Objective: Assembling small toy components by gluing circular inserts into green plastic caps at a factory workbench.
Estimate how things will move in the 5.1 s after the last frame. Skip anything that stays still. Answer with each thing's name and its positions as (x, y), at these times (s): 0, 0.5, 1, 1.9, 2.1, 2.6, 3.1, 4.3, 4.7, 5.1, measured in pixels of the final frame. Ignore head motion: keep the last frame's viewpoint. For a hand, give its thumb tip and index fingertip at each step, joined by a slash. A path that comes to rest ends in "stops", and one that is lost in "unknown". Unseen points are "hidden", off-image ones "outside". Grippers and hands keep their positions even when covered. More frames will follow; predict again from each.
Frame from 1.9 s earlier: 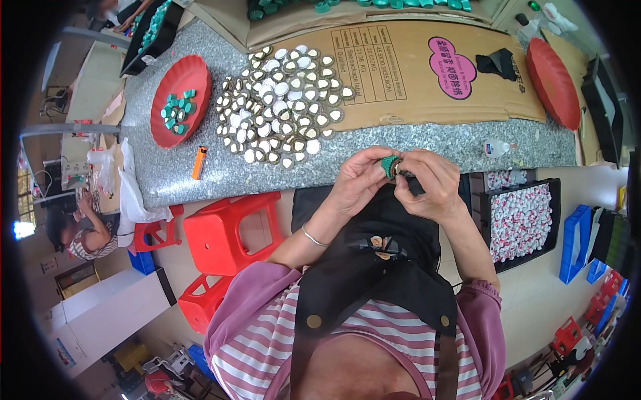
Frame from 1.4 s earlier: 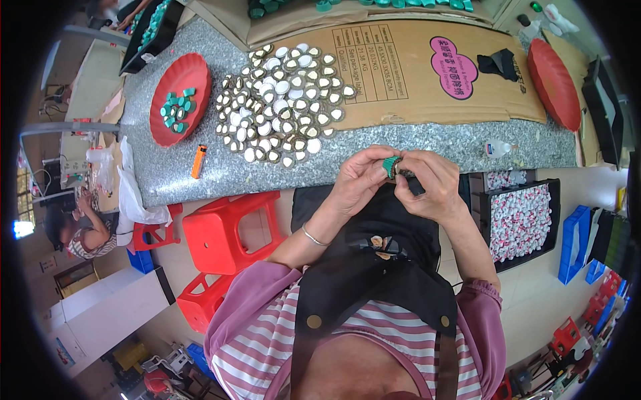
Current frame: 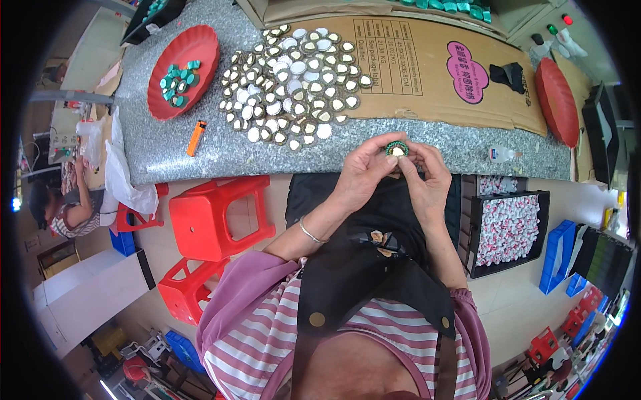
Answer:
green plastic cap: (397, 148) (387, 153) (347, 134) hidden hidden hidden hidden hidden hidden hidden
round gold insert: (398, 152) (388, 157) (348, 136) hidden hidden hidden hidden hidden hidden hidden
small glue bottle: (502, 154) (502, 154) (502, 154) (499, 153) (483, 147) (460, 145) (447, 128) (456, 179) (445, 173) (445, 172)
green plastic cap: hidden hidden hidden hidden hidden hidden (386, 89) (387, 138) (395, 143) (397, 147)
left hand: (392, 154)/(400, 139) (387, 160)/(394, 146) (351, 141)/(357, 121) (233, 89)/(226, 76) (304, 86)/(297, 77) (355, 3)/outside (374, 93)/(380, 76) (376, 144)/(388, 122) (384, 149)/(396, 125) (386, 151)/(399, 129)
right hand: (401, 160)/(407, 144) (397, 162)/(399, 149) (466, 182)/(487, 176) (490, 146)/(502, 137) (469, 141)/(478, 129) (448, 140)/(456, 129) (447, 134)/(452, 100) (450, 189)/(466, 163) (437, 181)/(454, 160) unknown

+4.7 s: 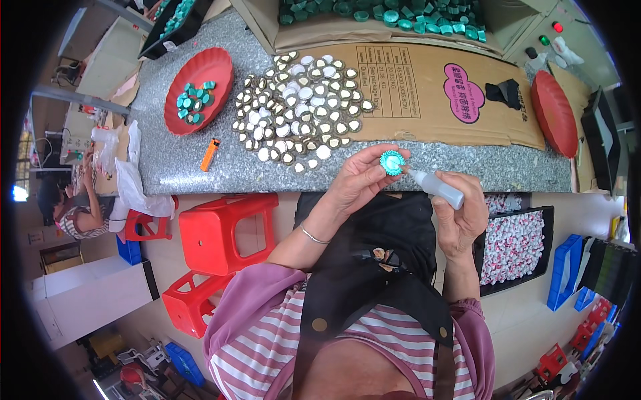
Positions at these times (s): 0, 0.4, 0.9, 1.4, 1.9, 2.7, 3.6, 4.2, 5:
small glue bottle: (438, 188) (437, 187) (437, 187) (435, 190) (437, 189) (441, 187) (450, 191) (499, 164) (496, 164)
green plastic cap: (393, 163) (395, 166) (397, 169) (394, 166) (391, 167) (395, 174) (394, 166) (349, 146) (330, 151)
left hand: (383, 168)/(394, 146) (384, 171)/(397, 149) (387, 173)/(401, 151) (385, 173)/(396, 148) (383, 172)/(392, 151) (384, 174)/(397, 161) (392, 177)/(394, 153) (343, 155)/(342, 133) (326, 162)/(328, 138)

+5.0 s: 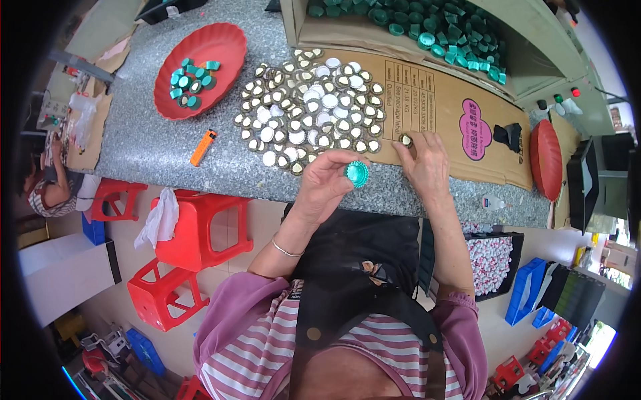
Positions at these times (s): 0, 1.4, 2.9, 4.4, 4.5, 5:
green plastic cap: (356, 174) (411, 188) hidden (407, 197) stops
round gold insert: (406, 140) (421, 189) (423, 192) (416, 201) stops
left hand: (351, 185)/(354, 158) (406, 196)/(413, 177) unknown
right hand: (401, 147)/(411, 135) (420, 201)/(430, 184) (420, 199)/(431, 187) (420, 208)/(426, 198) stops

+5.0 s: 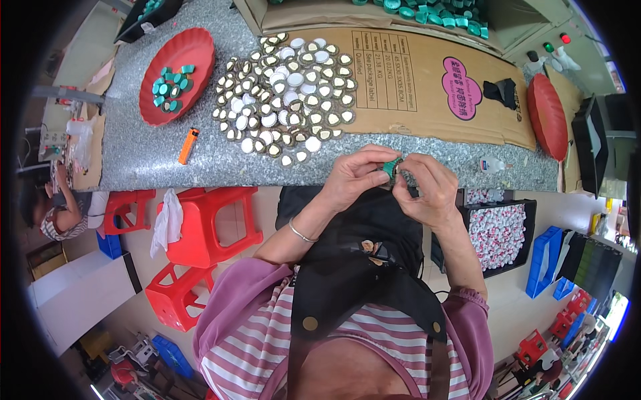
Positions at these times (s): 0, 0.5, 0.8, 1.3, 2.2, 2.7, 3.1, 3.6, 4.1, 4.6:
green plastic cap: (390, 168) (390, 171) (389, 171) (389, 172) (383, 155) (385, 153) (385, 146) (383, 148) (391, 161) (383, 162)
round gold insert: (396, 171) (395, 175) (395, 175) (394, 175) (385, 160) (385, 159) (387, 160) (390, 162) (392, 163) hidden
left hand: (387, 176)/(396, 159) (385, 179)/(395, 161) (385, 179)/(393, 163) (384, 180)/(393, 164) (379, 164)/(386, 143) (382, 164)/(389, 144) (382, 156)/(388, 137) (374, 156)/(383, 135) (381, 170)/(394, 148) (376, 173)/(392, 151)
right hand: (406, 175)/(407, 165) (406, 178)/(406, 169) (404, 179)/(406, 170) (405, 180)/(404, 170) (394, 166)/(400, 150) (391, 164)/(397, 148) (390, 157)/(396, 144) (383, 157)/(386, 139) (383, 165)/(384, 150) (383, 164)/(377, 151)

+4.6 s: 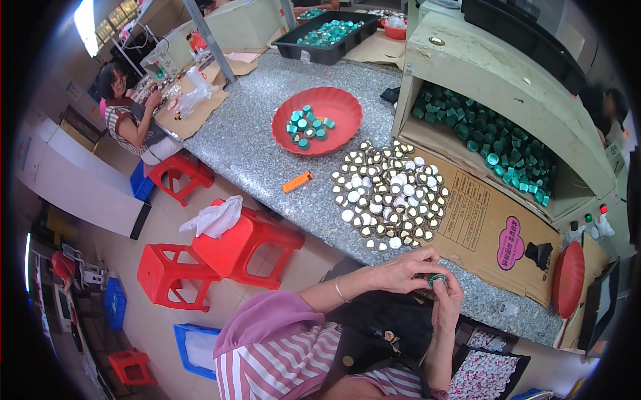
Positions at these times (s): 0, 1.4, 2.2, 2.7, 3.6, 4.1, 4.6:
small glue bottle: (509, 309) (509, 309) (509, 309) (509, 309) (511, 302) (499, 297) (492, 299)
green plastic cap: (437, 279) (433, 261) (415, 234) (414, 230) hidden hidden hidden
left hand: (428, 285)/(448, 273) (431, 265)/(443, 254) (417, 241)/(422, 225) (416, 236)/(422, 221) (360, 173)/(358, 165) (435, 177)/(435, 174) (462, 152)/(465, 148)
right hand: (435, 280)/(435, 270) (433, 283)/(437, 275) (452, 310)/(455, 305) (494, 320)/(516, 324) (508, 296)/(514, 293) (490, 291)/(501, 287) (483, 293)/(494, 288)

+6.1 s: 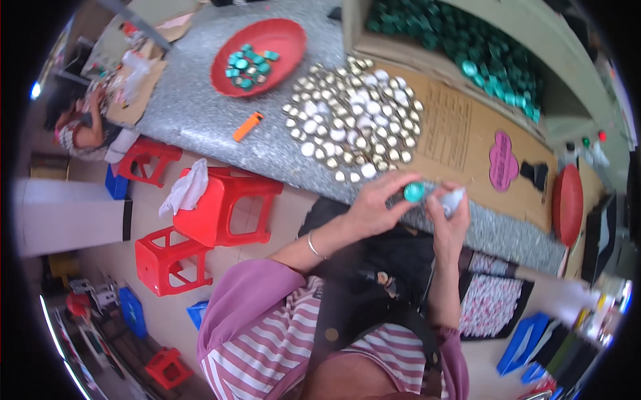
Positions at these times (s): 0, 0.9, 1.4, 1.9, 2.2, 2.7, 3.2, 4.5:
small glue bottle: (452, 201) (455, 210) (454, 209) (476, 229) (484, 233) (471, 227) (467, 226) (463, 231)
green plastic cap: (414, 192) (411, 194) (409, 199) (416, 190) (425, 189) (429, 194) (429, 197) (424, 196)
left hand: (413, 200)/(418, 177) (405, 198)/(417, 178) (402, 196)/(418, 185) (408, 195)/(420, 176) (417, 193)/(428, 175) (421, 198)/(432, 181) stops
right hand: (430, 199)/(442, 186) (434, 206)/(446, 192) (431, 207)/(448, 186) (462, 234)/(480, 222) (473, 240)/(489, 228) (461, 232)/(477, 218) (457, 230)/(472, 216) (453, 233)/(467, 221)

